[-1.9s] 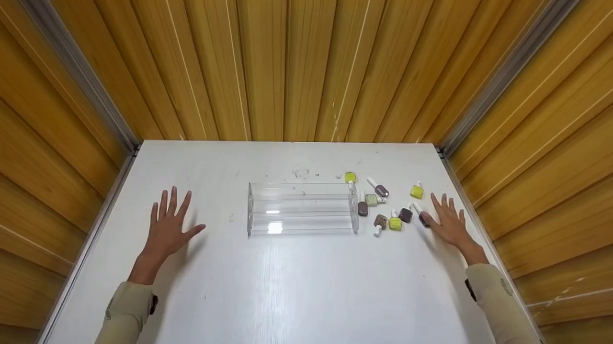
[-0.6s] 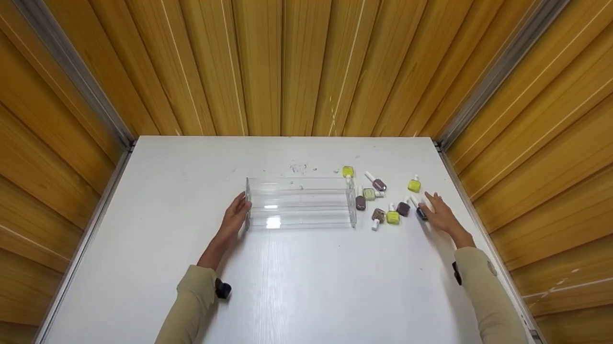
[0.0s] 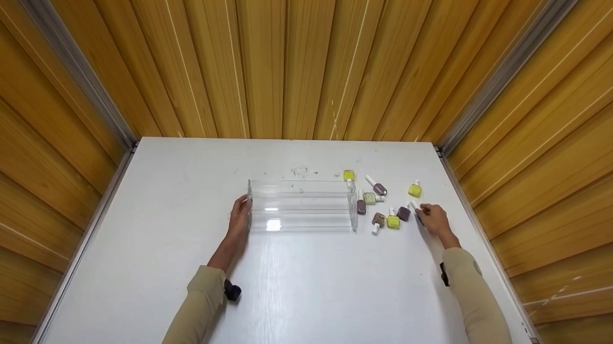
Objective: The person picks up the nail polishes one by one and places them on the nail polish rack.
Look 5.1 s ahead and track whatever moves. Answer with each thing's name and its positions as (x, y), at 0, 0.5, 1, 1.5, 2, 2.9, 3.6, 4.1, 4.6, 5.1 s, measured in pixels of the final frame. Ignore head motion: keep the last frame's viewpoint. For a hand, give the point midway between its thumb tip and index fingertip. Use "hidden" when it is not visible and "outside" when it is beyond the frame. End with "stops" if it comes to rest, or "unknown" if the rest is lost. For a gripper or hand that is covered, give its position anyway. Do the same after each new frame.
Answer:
dark navy nail polish bottle: (418, 213) (419, 212) (425, 208) (418, 196) (398, 187) (357, 178) (315, 179) (292, 179) (271, 181) (268, 183)
right hand: (424, 211) (424, 214) (432, 204) (426, 191) (406, 182) (363, 175) (321, 174) (297, 177) (276, 179) (270, 183)

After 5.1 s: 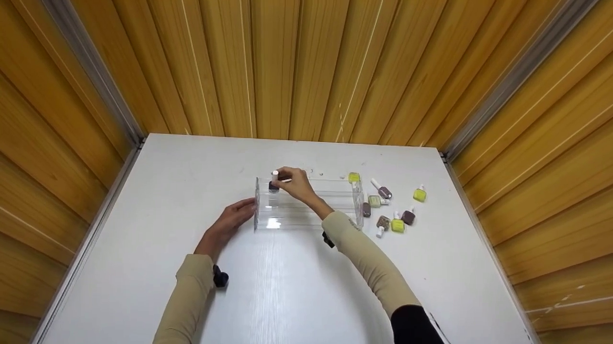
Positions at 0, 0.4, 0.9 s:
right hand: (277, 182) (276, 183) (307, 166)

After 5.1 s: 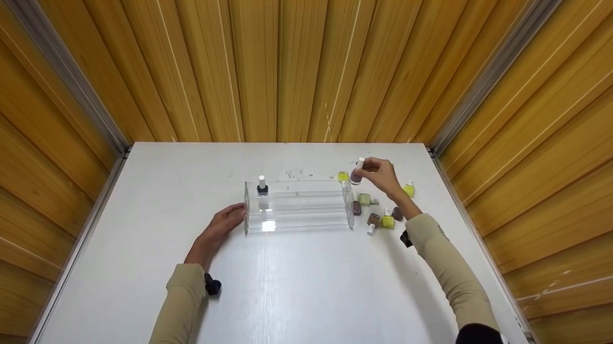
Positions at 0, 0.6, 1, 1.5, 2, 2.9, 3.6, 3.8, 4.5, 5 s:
mauve nail polish bottle: (356, 174) (324, 186) (311, 191) (284, 196) (269, 201) (263, 203) stops
right hand: (361, 171) (328, 184) (315, 186) (290, 191) (274, 199) (266, 205) (322, 188) (351, 182) (371, 193) (374, 190)

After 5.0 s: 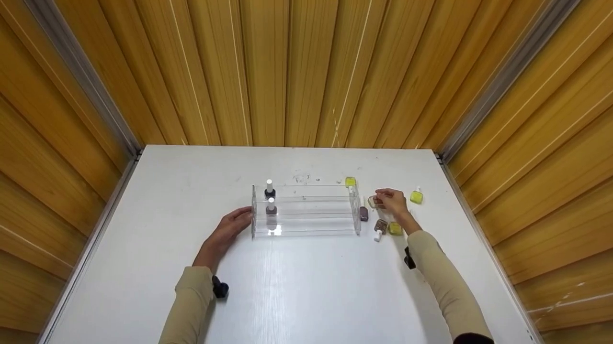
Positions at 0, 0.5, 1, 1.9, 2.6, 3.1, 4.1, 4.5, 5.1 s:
brownish mauve nail polish bottle: (364, 212) (363, 214) (366, 215) (374, 203) (364, 197) (339, 201) (284, 215) (273, 221) (269, 226)
right hand: (381, 196) (369, 204) (371, 205) (385, 195) (375, 189) (349, 194) (289, 210) (278, 217) (273, 223)

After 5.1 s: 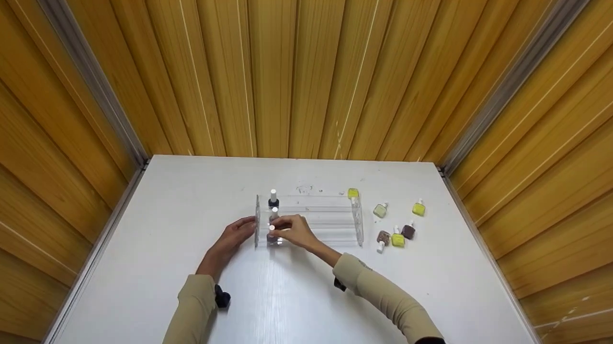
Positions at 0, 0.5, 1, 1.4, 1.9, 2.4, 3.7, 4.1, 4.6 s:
yellow nail polish bottle: (419, 208) (419, 208) (419, 208) (419, 208) (419, 208) (418, 206) (417, 216) (414, 211) (399, 197)
right hand: (276, 232) (300, 223) (379, 198) (433, 196) (437, 209) (432, 205) (426, 210) (424, 205) (409, 191)

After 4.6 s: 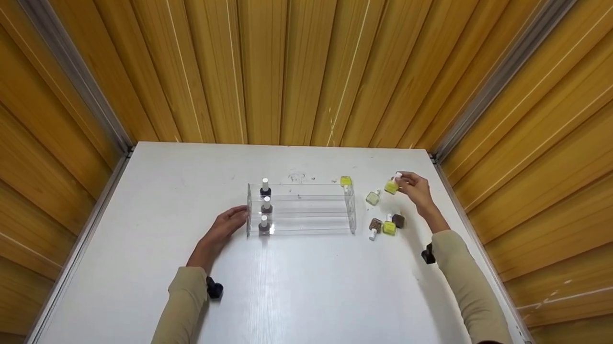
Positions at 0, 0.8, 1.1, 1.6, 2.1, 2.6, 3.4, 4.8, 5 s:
yellow nail polish bottle: (392, 185) (341, 173) (325, 174) (310, 187) stops
right hand: (402, 179) (348, 166) (331, 167) (315, 182) (310, 187) (314, 188) (357, 174) (366, 186) (364, 185)

